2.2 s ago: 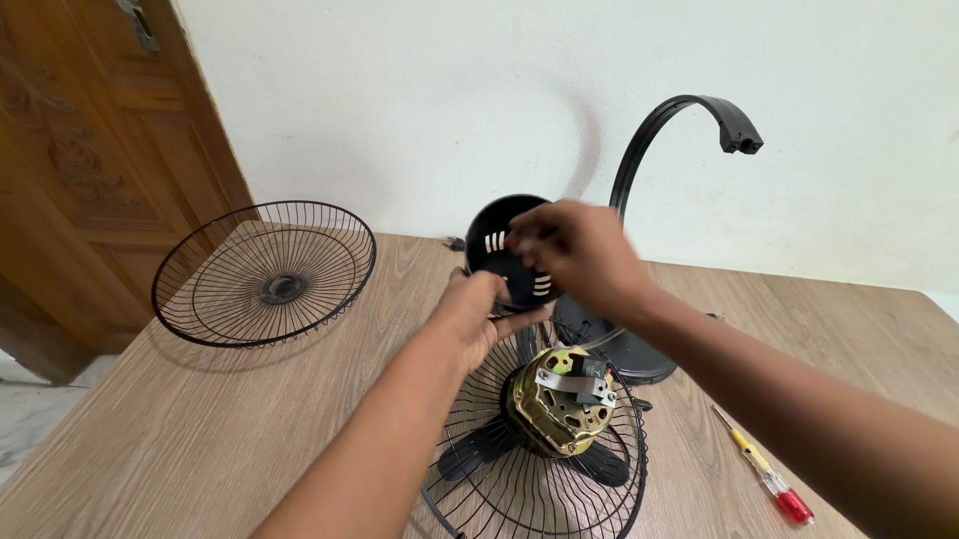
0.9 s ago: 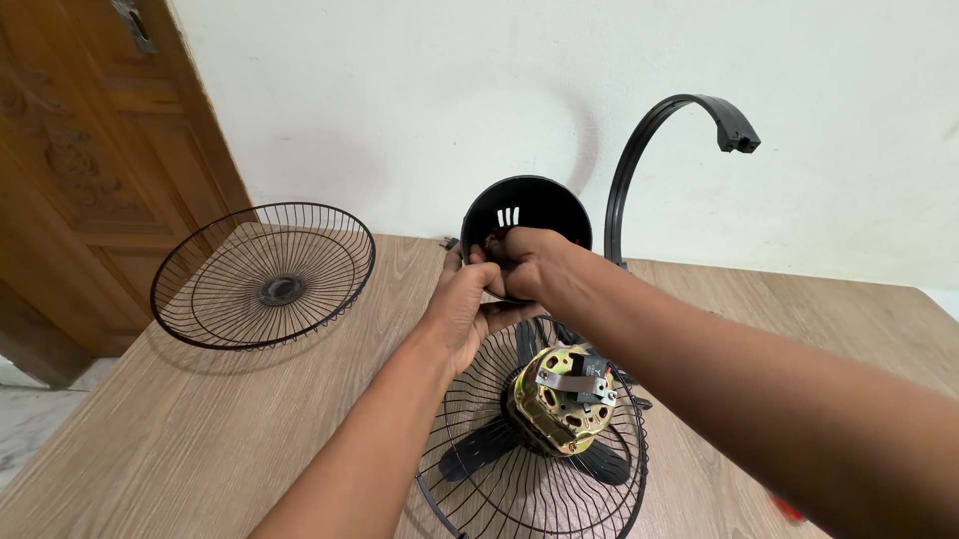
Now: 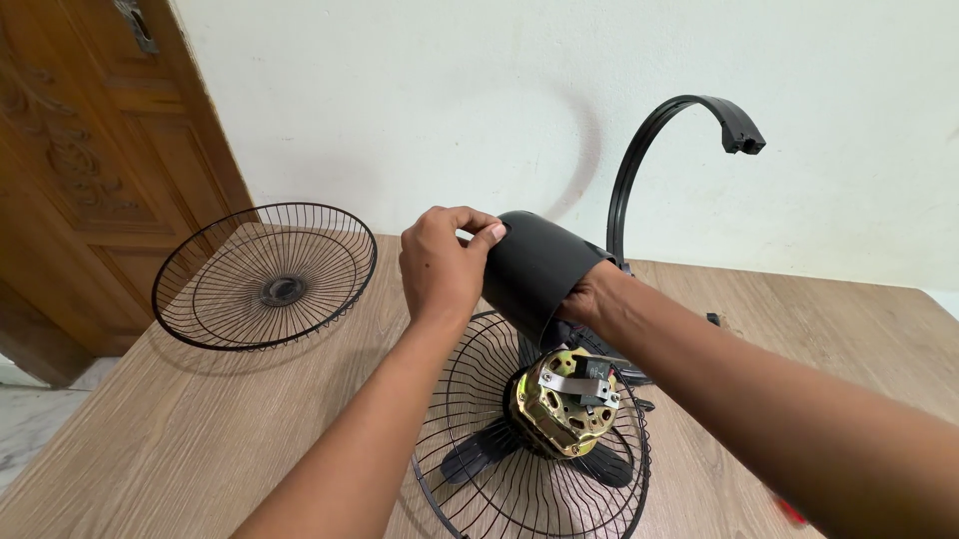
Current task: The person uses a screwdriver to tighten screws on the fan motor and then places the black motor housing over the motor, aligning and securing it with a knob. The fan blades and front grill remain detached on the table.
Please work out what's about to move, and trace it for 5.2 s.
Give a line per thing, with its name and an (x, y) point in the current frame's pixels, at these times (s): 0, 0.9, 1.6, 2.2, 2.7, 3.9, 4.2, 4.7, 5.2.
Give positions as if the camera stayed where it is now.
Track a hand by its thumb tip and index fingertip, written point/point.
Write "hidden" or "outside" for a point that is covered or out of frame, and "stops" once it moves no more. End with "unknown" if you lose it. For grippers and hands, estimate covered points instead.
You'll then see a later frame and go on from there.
black motor housing: (539, 273) (549, 245) (603, 343) (587, 366) (537, 349) (561, 385) stops
left hand: (496, 236)/(492, 238) (507, 189)/(495, 202) (552, 351)/(536, 366) (533, 369)/(521, 381) (461, 344)/(465, 346) (506, 379)/(504, 386) (505, 377)/(502, 381) (507, 389)/(505, 392) (512, 399)/(507, 399)
right hand: (501, 230)/(488, 237) (557, 196)/(564, 203) (605, 399)/(650, 279) (640, 380)/(652, 293) (629, 346)/(612, 348) (607, 404)/(603, 398) (600, 407)/(593, 401) (607, 406)/(589, 413) (607, 370)/(658, 285)

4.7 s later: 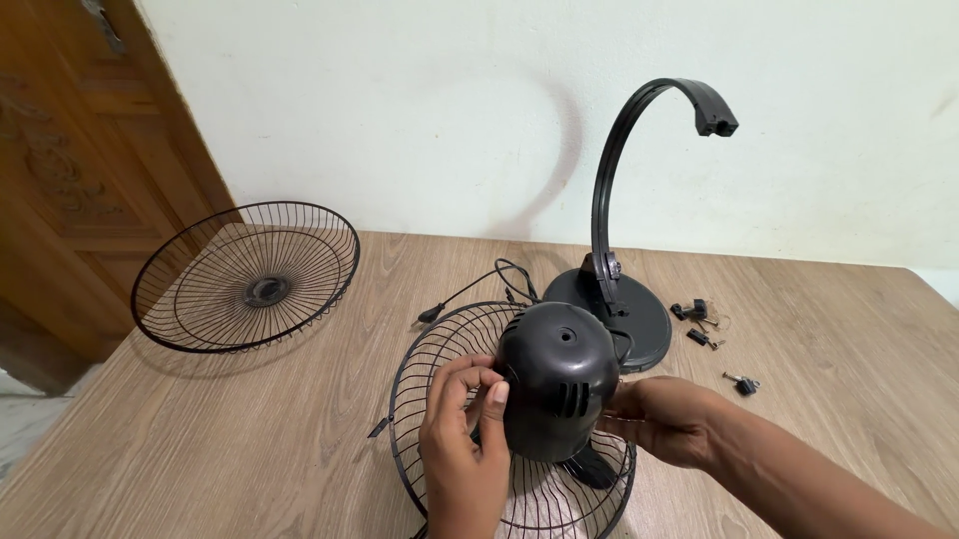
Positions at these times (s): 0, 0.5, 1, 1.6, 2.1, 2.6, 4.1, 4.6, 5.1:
black motor housing: (556, 377) (556, 379) (557, 368) (516, 383) (583, 378) (616, 385) (560, 242) (549, 245) (557, 255)
left hand: (500, 381)/(498, 383) (505, 390)/(501, 390) (513, 384)/(509, 387) (461, 422)/(467, 410) (531, 411)/(509, 395) (564, 415)/(532, 380) (483, 259)/(489, 266) (477, 273)/(494, 273) (482, 233)/(489, 245)
right hand: (605, 391)/(586, 399) (601, 359)/(651, 268) (554, 402)/(575, 295) (509, 462)/(531, 318) (578, 450)/(598, 312) (603, 463)/(641, 329) (579, 253)/(593, 239) (593, 251)/(593, 232) (623, 270)/(627, 237)

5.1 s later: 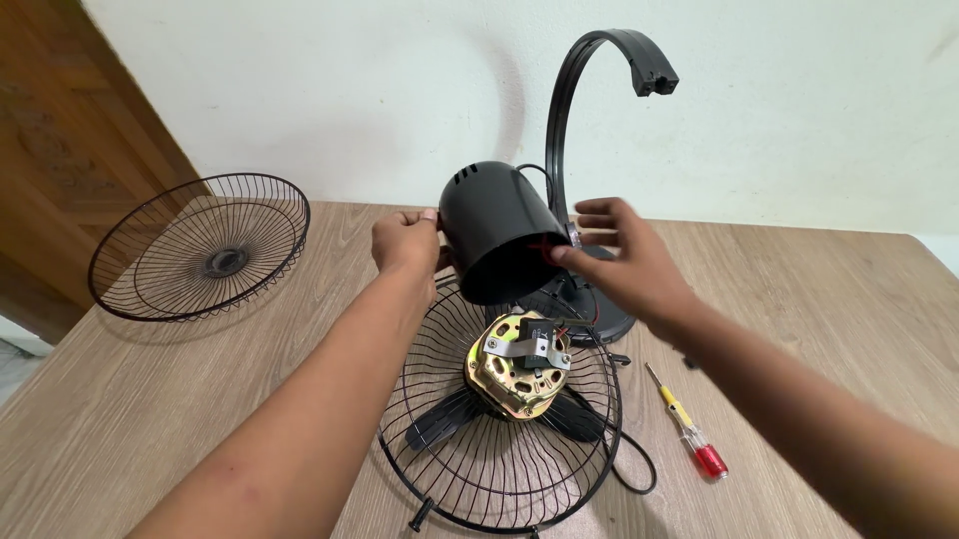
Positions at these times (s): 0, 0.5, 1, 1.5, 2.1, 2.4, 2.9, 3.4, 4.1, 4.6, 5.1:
black motor housing: (502, 232) (498, 223) (496, 225) (494, 226) (488, 230) (488, 231) (485, 233) (484, 236) stops
metal bracket with black capacitor: (530, 347) (527, 341) (526, 339) (524, 329) (528, 336) (527, 335) (523, 330) (525, 338) (522, 331) (529, 341) (531, 339)
left hand: (429, 211)/(436, 222) (420, 204)/(430, 219) (417, 205)/(427, 221) (416, 207)/(425, 223) (412, 211)/(421, 224) (410, 211)/(420, 225) (409, 213)/(417, 229) (408, 216)/(416, 230) (404, 221)/(414, 234) stops
right hand: (562, 247)/(573, 213) (514, 384)/(521, 320) (508, 379)/(517, 320) (523, 336)/(520, 318) (535, 377)/(546, 302) (540, 360)/(536, 323) (535, 346)/(528, 305) (518, 365)/(524, 308) (531, 346)/(523, 310) (529, 322)/(519, 302) (525, 385)/(534, 298)

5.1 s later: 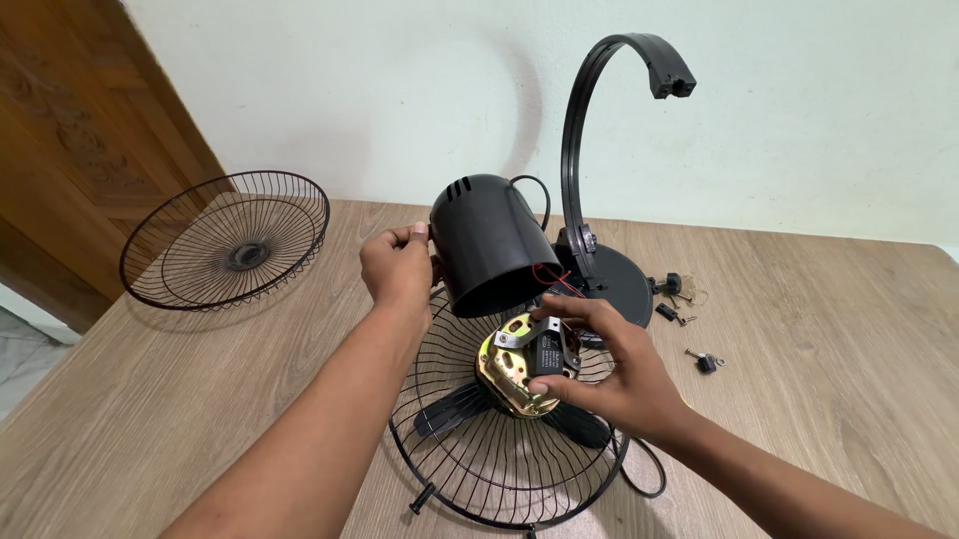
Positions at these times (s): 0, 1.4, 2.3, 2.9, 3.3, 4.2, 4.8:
black motor housing: (493, 244) (551, 333) (544, 343) stops
left hand: (419, 227)/(428, 239) (490, 326)/(487, 331) (482, 347)/(483, 350) (480, 343)/(478, 347) (483, 340)/(482, 343) (485, 343)/(479, 345) (486, 343)/(481, 351)
right hand: (534, 389)/(545, 302) (553, 409)/(615, 291) (541, 414)/(571, 280) (542, 400)/(565, 280) (544, 395)/(570, 280) (545, 392)/(571, 277) (654, 311)/(636, 307)

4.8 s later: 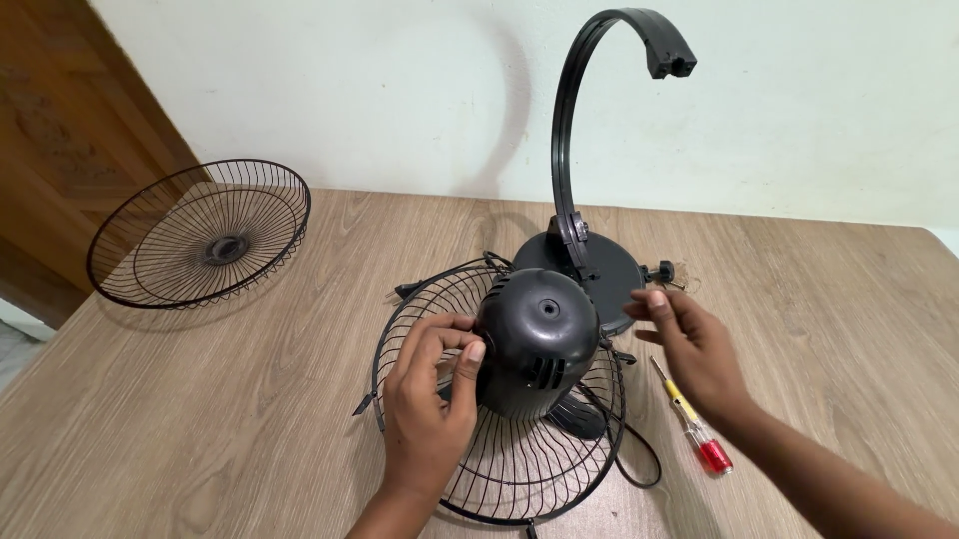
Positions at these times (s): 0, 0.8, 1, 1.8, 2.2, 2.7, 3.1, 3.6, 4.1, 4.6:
black motor housing: (535, 340) (537, 345) (537, 344) (533, 345) (538, 344) (536, 342) (548, 337) (558, 344) (479, 341) (478, 280)
fan motor with rear grille and blades: (499, 394) (499, 394) (499, 394) (499, 394) (499, 394) (499, 394) (499, 394) (515, 401) (463, 419) (482, 355)
small metal nut: hidden (718, 352) (718, 352) (718, 352) (715, 348) (717, 319) hidden hidden hidden (561, 284)
left hand: (480, 339)/(475, 347) (477, 342)/(475, 351) (472, 336)/(472, 365) (471, 363)/(467, 340) (478, 363)/(474, 350) (478, 360)/(471, 355) (435, 309)/(438, 310) (440, 342)/(421, 372) (379, 437)/(386, 440) (428, 391)/(444, 405)
right hand: (652, 302)/(633, 298) (742, 355)/(729, 341) (734, 346)/(723, 336) (725, 342)/(723, 343) (718, 338)/(710, 332) (717, 323)/(713, 324) (662, 251)/(655, 261) (613, 331)/(600, 328) (511, 271)/(490, 275) (546, 249)/(540, 256)

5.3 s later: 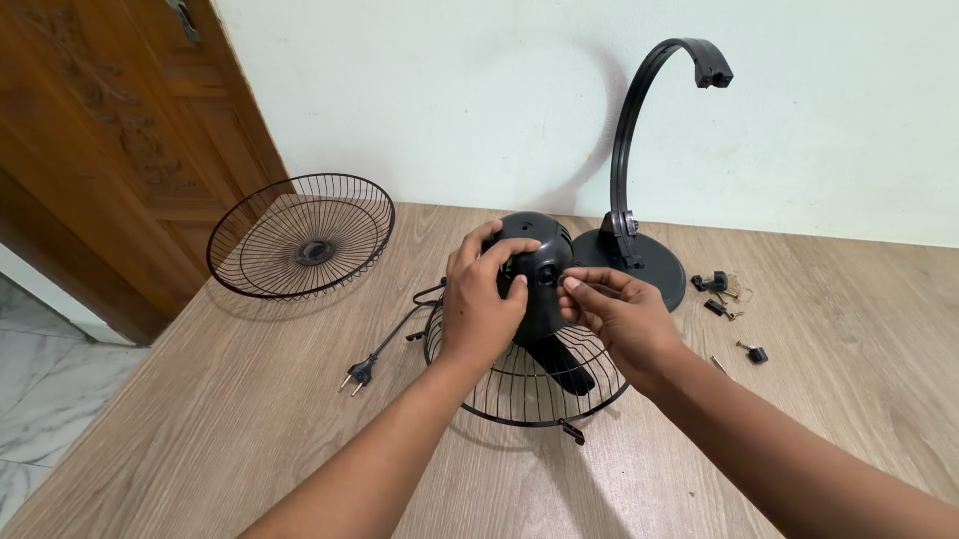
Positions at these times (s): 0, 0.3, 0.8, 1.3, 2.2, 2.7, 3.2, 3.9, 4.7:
left hand: (521, 282)/(534, 249) (530, 284)/(535, 258) (542, 285)/(538, 265) (539, 277)/(533, 264) (541, 290)/(552, 263) (560, 300)/(574, 273) (550, 302)/(574, 265) (547, 303)/(548, 227) (547, 303)/(546, 226)
right hand: (575, 280)/(566, 277) (563, 278)/(558, 274) (559, 281)/(553, 276) (558, 280)/(561, 280) (558, 281)/(560, 294) (572, 291)/(583, 294) (609, 311)/(596, 298) (578, 291)/(583, 279) (564, 281)/(573, 272)

